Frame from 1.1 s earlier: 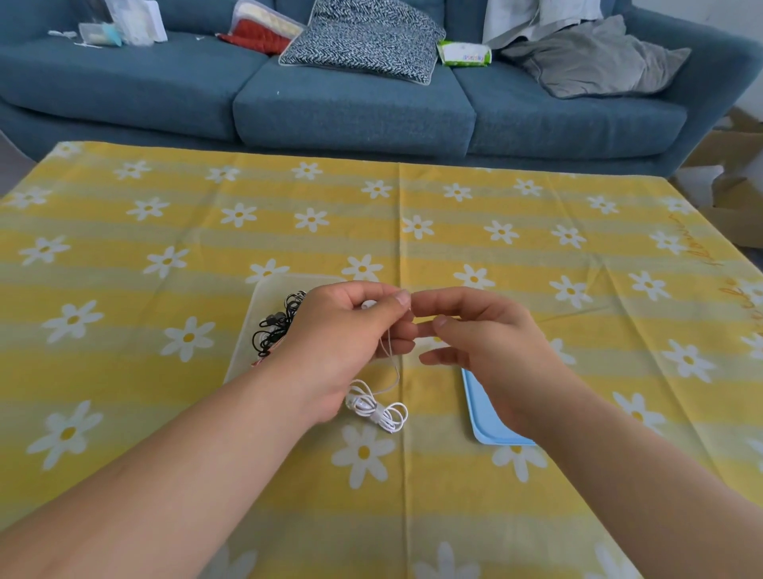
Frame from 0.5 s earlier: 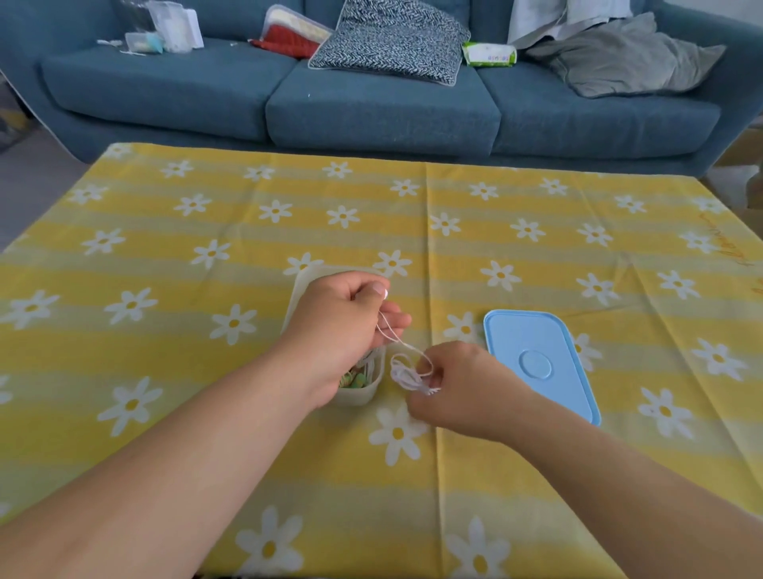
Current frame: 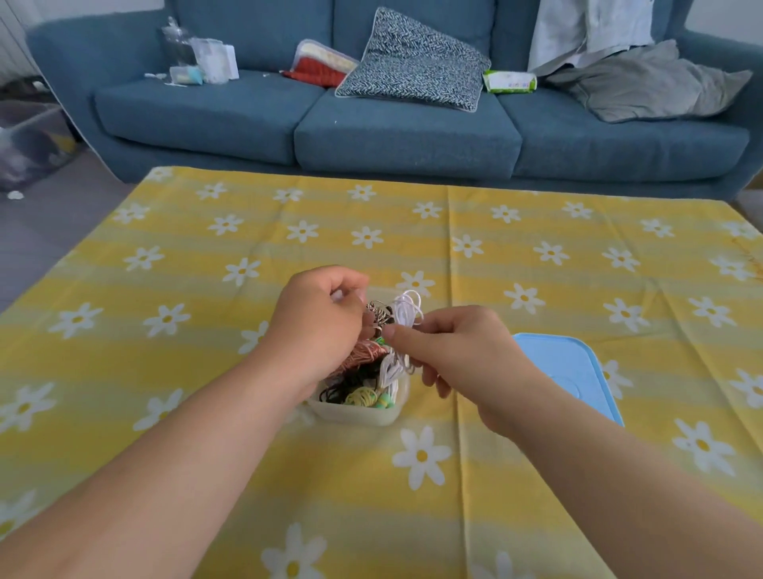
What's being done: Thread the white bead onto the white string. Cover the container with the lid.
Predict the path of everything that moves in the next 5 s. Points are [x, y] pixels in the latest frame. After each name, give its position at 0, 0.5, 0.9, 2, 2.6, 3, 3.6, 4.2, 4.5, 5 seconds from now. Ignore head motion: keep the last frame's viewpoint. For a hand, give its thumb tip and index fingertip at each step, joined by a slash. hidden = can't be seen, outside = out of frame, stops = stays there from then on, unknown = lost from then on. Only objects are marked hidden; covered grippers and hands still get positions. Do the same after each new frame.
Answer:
white string bundle: [401, 340] [392, 363] [387, 374] hidden [467, 370] [467, 370] hidden hidden hidden hidden
light blue lid: [566, 384] [566, 384] [566, 384] [566, 384] [547, 396] [536, 395] [527, 358] [439, 354] stops
translucent plastic container of cords: [361, 364] [361, 364] [361, 364] [361, 364] [361, 364] [361, 364] [361, 364] [444, 387] [440, 387] [438, 386]
left hand: [357, 293]/[374, 283] [337, 318]/[356, 298] [351, 365]/[361, 363] [538, 420]/[506, 378] [596, 489]/[574, 419] [574, 477]/[550, 422] [512, 347]/[506, 278] [408, 353]/[396, 317] [401, 359]/[393, 314] [401, 356]/[385, 311]
right hand: [384, 330]/[419, 363] [381, 320]/[395, 312] [382, 341]/[377, 340] [542, 347]/[541, 371] [578, 364]/[569, 384] [587, 357]/[582, 375] [560, 326]/[549, 331] [482, 335]/[478, 347] [479, 333]/[479, 343] [478, 331]/[497, 363]

